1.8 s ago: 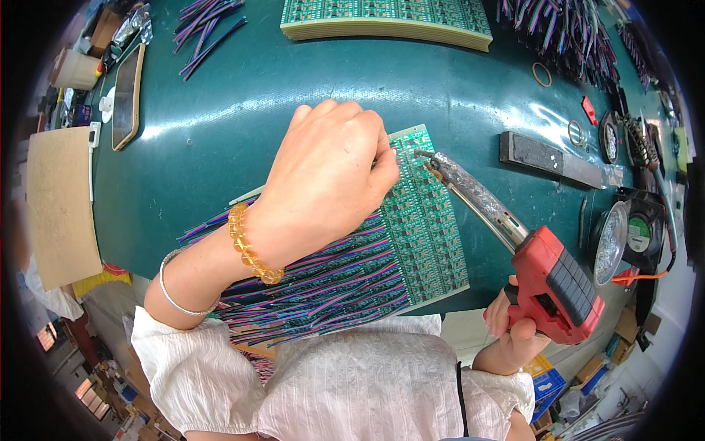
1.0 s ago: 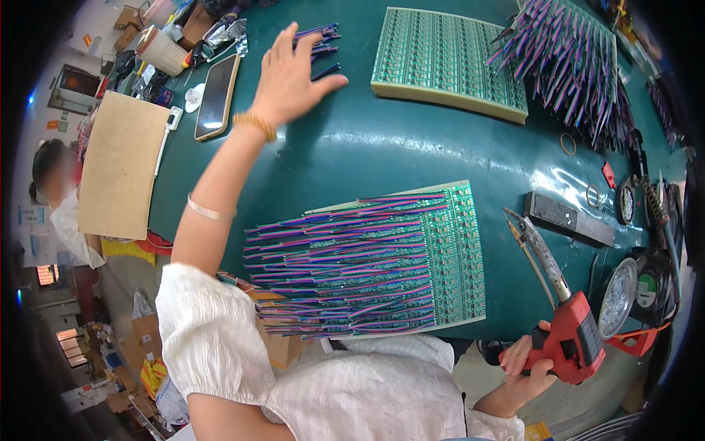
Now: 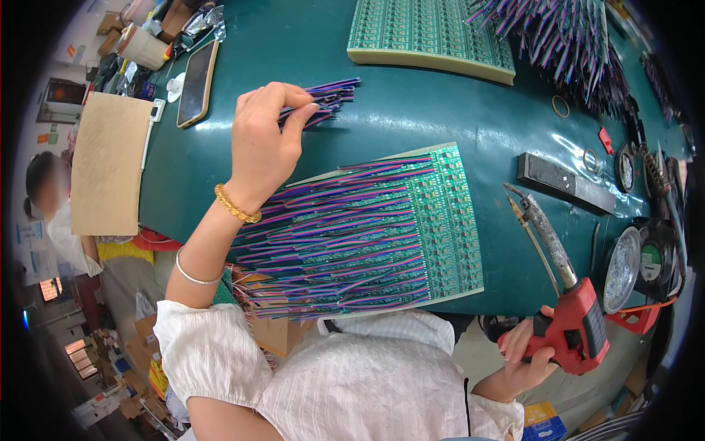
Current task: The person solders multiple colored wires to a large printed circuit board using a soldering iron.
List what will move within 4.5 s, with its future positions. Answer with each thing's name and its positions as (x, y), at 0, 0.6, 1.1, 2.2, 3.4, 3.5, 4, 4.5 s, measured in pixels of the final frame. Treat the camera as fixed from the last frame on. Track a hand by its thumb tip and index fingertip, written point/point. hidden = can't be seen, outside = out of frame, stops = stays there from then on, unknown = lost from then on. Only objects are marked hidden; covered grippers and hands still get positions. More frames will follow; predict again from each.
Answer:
red soldering gun: (574, 293) (570, 292) (563, 285) (544, 299) (542, 297) (542, 297) (542, 309) (544, 302)
multicolored ribbon wire: (300, 109) (348, 168) (407, 187) (408, 192) stops
left hand: (311, 109)/(306, 106) (379, 159)/(377, 157) (422, 178)/(412, 176) (417, 182)/(409, 180) stops
right hand: (551, 356)/(545, 300) (550, 354)/(541, 295) (532, 360)/(533, 292) (543, 372)/(527, 305) (526, 370)/(523, 304) (525, 370)/(522, 305) (517, 377)/(518, 320) (525, 385)/(526, 307)

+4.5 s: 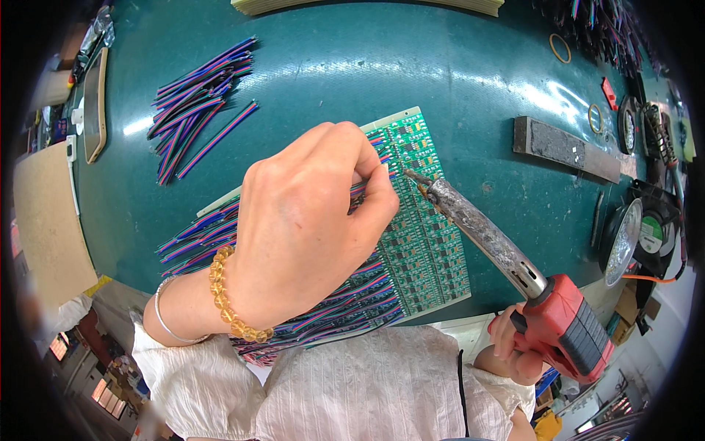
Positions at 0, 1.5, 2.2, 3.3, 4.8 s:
multicolored ribbon wire: (217, 137) (359, 197) (378, 200) (381, 197) (385, 200)
left hand: (367, 168)/(355, 175) (374, 185)/(363, 183) (374, 193)/(365, 193) (369, 191)/(362, 191) (375, 191)/(367, 195)
right hand: (522, 388)/(521, 297) (527, 368)/(527, 289) (507, 370)/(505, 317) (501, 384)/(509, 303) (501, 370)/(505, 324)

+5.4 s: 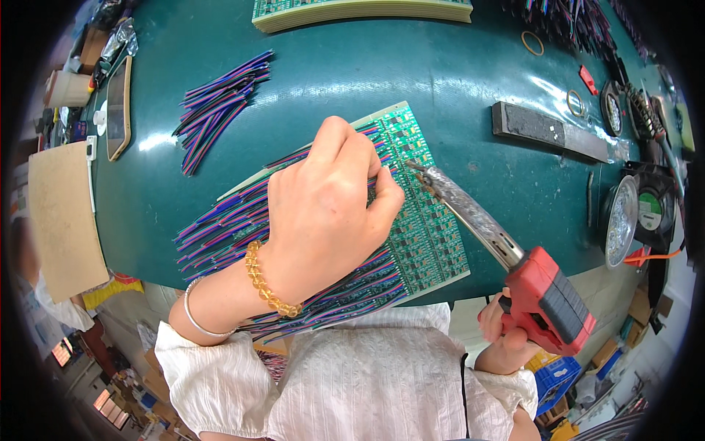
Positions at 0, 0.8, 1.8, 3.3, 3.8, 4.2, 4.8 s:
red soldering gun: (521, 265) (617, 369) (533, 289) (532, 258) (528, 250) (536, 250) (551, 274)
multicolored ribbon wire: (372, 185) (333, 182) hidden (371, 180) (323, 184) (323, 184) hidden
multicolored ribbon wire: hidden hidden hidden hidden (232, 99) (240, 122) (366, 197)
left hand: (370, 172)/(360, 175) (340, 167)/(327, 171) unknown
right hand: (507, 314)/(497, 293) (587, 369)/(606, 330) (504, 355)/(502, 304) (531, 336)/(508, 261) (529, 325)/(509, 257) (531, 322)/(513, 258) (538, 354)/(513, 277)

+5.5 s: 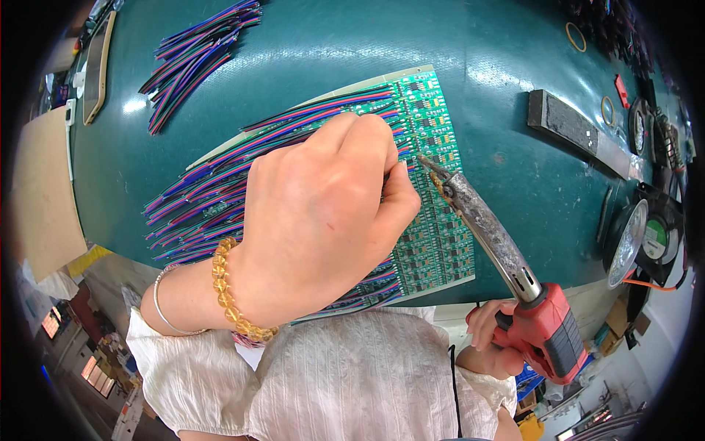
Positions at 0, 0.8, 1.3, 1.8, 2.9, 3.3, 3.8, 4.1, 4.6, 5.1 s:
red soldering gun: (533, 300) (529, 300) (534, 309) (523, 310) (533, 304) (558, 294) (568, 291) (566, 289) (556, 297) (565, 298)
multicolored ribbon wire: (387, 176) (396, 163) (401, 161) (390, 172) (390, 173) hidden hidden hidden hidden hidden
multicolored ribbon wire: hidden hidden hidden hidden hidden hidden hidden (221, 55) (333, 188) (375, 192)
left hand: (379, 168)/(367, 171) (375, 168)/(366, 170) (380, 167)/(368, 170) (377, 169)/(365, 171) (380, 166)/(368, 170) (362, 144)/(339, 142) (214, 58)/(213, 46) (216, 63)/(209, 56) (364, 182)/(360, 174) (388, 176)/(373, 178)
right hand: (483, 346)/(483, 344) (478, 342)/(483, 341) (481, 342)/(484, 345) (508, 376)/(506, 302) (500, 363)/(501, 308) (526, 367)/(532, 285) (535, 361)/(537, 286) (534, 362)/(537, 283) (527, 373)/(522, 283) (528, 368)/(529, 288)

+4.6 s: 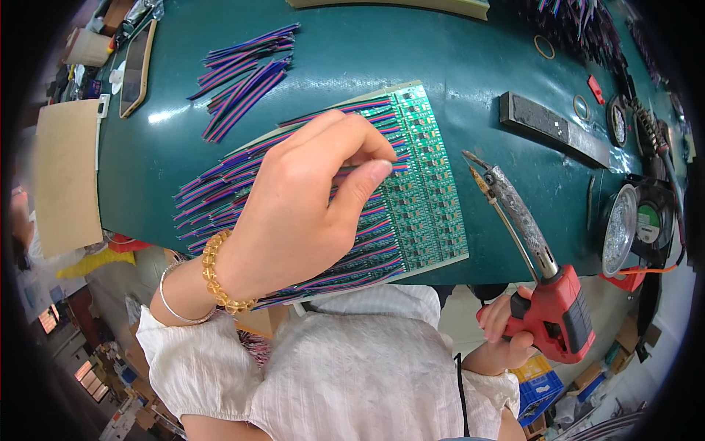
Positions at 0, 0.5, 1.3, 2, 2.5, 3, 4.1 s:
red soldering gun: (551, 280) (559, 280) (526, 301) (521, 306) (529, 300) (533, 304) (528, 298)
multicolored ribbon wire: (350, 170) (380, 185) (398, 184) (397, 187) (397, 188) (390, 190) (388, 194)
left hand: (374, 165)/(371, 160) (393, 170)/(380, 169) (391, 172)/(381, 174) (390, 176)/(380, 176) stops
right hand: (530, 354)/(518, 273) (530, 349)/(525, 276) (483, 349)/(485, 336) (485, 364)/(506, 300) (500, 363)/(504, 296) (511, 366)/(511, 296) (520, 356)/(511, 288)

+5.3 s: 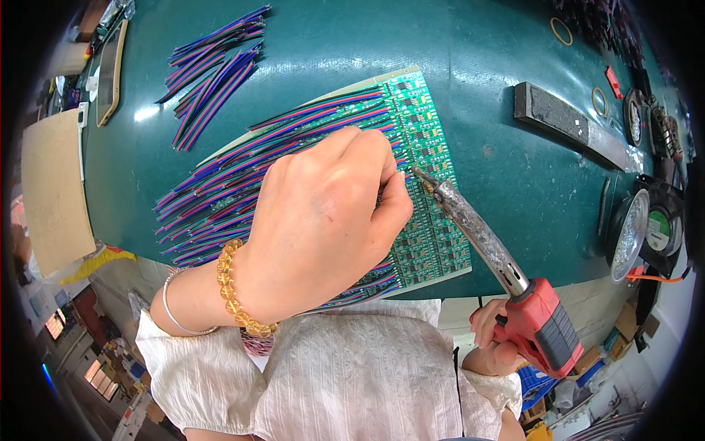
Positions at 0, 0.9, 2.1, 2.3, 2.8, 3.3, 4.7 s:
red soldering gun: (521, 293) (610, 377) (605, 303) (604, 305) (601, 304) (586, 309) (543, 313)
multicolored ribbon wire: (382, 190) (295, 178) (326, 176) (326, 176) hidden hidden hidden
multicolored ribbon wire: hidden hidden (234, 88) (230, 88) (333, 204) (377, 200) (398, 201)
left hand: (380, 177)/(368, 178) (355, 165)/(337, 170) (217, 101)/(221, 82) (211, 98)/(219, 81) (372, 194)/(367, 188) (396, 184)/(380, 193) (390, 194)/(379, 197)
right hand: (481, 351)/(482, 336) (575, 380)/(599, 340) (566, 348)/(578, 297) (565, 350)/(577, 298) (560, 355)/(571, 296) (548, 370)/(556, 301) (512, 381)/(502, 307)

